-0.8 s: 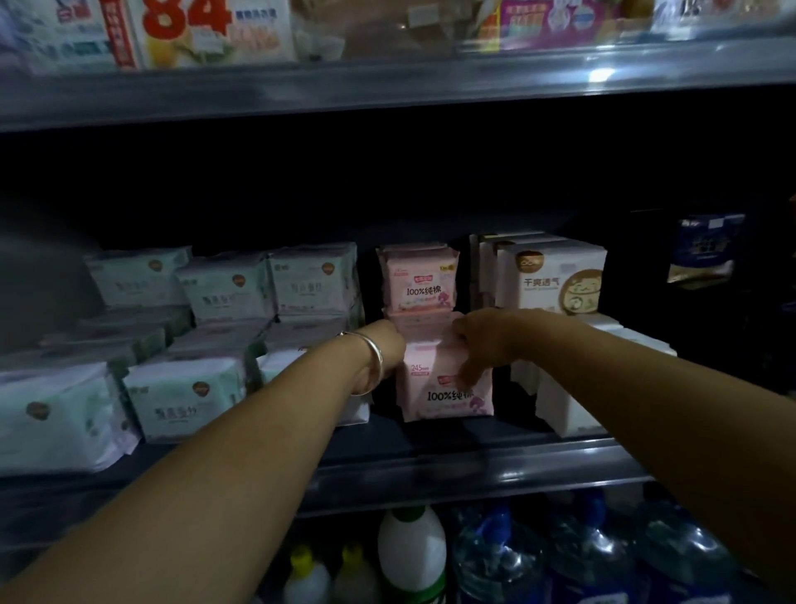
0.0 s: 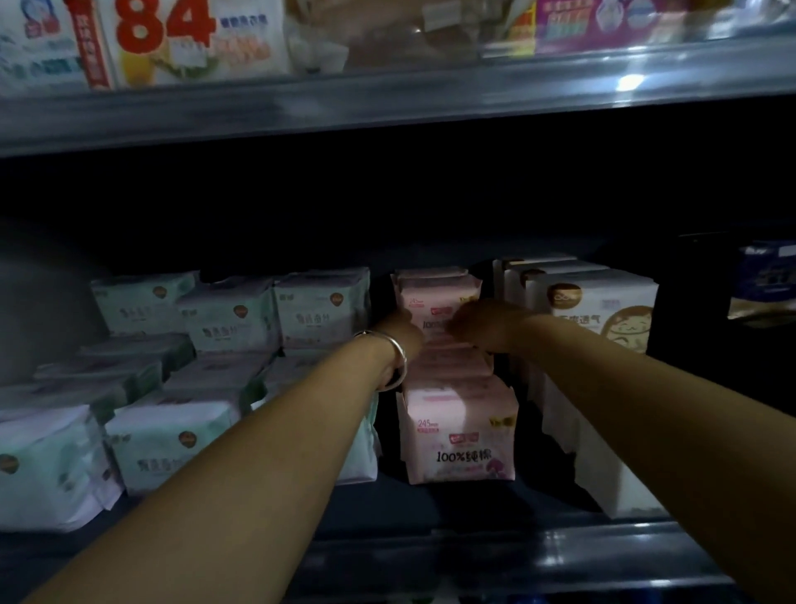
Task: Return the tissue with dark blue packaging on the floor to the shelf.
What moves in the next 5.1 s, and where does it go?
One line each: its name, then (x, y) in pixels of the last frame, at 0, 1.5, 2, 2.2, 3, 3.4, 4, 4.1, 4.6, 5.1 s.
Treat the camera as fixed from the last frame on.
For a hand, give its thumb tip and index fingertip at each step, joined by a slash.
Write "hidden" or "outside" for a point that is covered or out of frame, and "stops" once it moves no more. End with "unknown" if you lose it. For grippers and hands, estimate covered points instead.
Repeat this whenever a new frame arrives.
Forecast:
pale green sanitary pad pack: (229, 319) (229, 319) (229, 319) (229, 319) (248, 316) (247, 317) (243, 318) (238, 317) (208, 319) (208, 319)
pale green sanitary pad pack: (44, 473) (44, 473) (44, 473) (44, 473) (44, 473) (44, 473) (44, 473) (44, 473) (44, 473) (100, 457)
left hand: (403, 329)/(404, 309) (209, 368)/(236, 346) (215, 374)/(229, 371) (209, 362)/(216, 361) (259, 310)/(233, 285) (245, 308)/(221, 266) (248, 310)/(228, 266) (241, 311)/(220, 262) (52, 353)/(90, 332) outside
right hand: (441, 321)/(451, 331) (283, 440)/(313, 404) (281, 449)/(306, 398) (250, 415)/(306, 395) (320, 314)/(322, 278) (310, 309)/(317, 267) (304, 310)/(307, 263) (293, 312)/(294, 262) (146, 365)/(166, 328) outside/(62, 434)

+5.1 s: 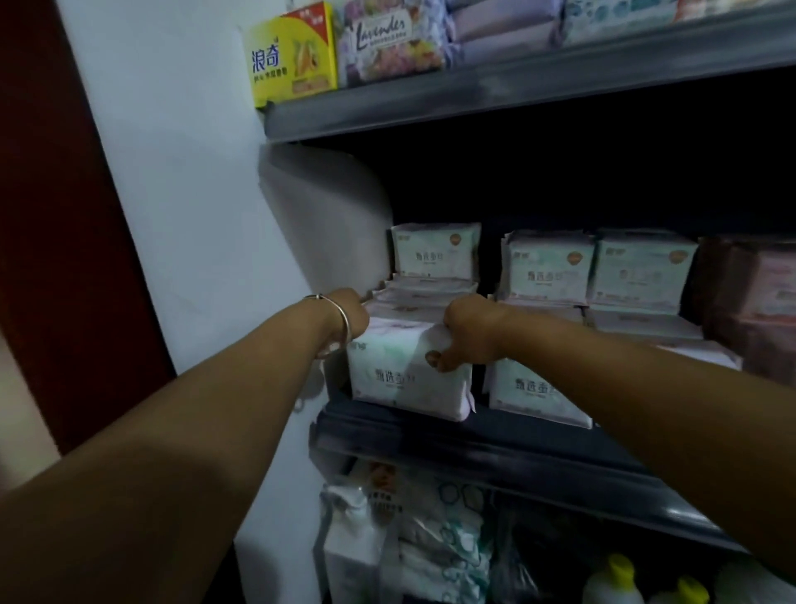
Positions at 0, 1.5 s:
pale green sanitary pad pack: (409, 371) (393, 375)
left hand: (353, 319)/(351, 316) (383, 287)/(374, 292)
right hand: (426, 362)/(453, 345) (431, 302)/(444, 305)

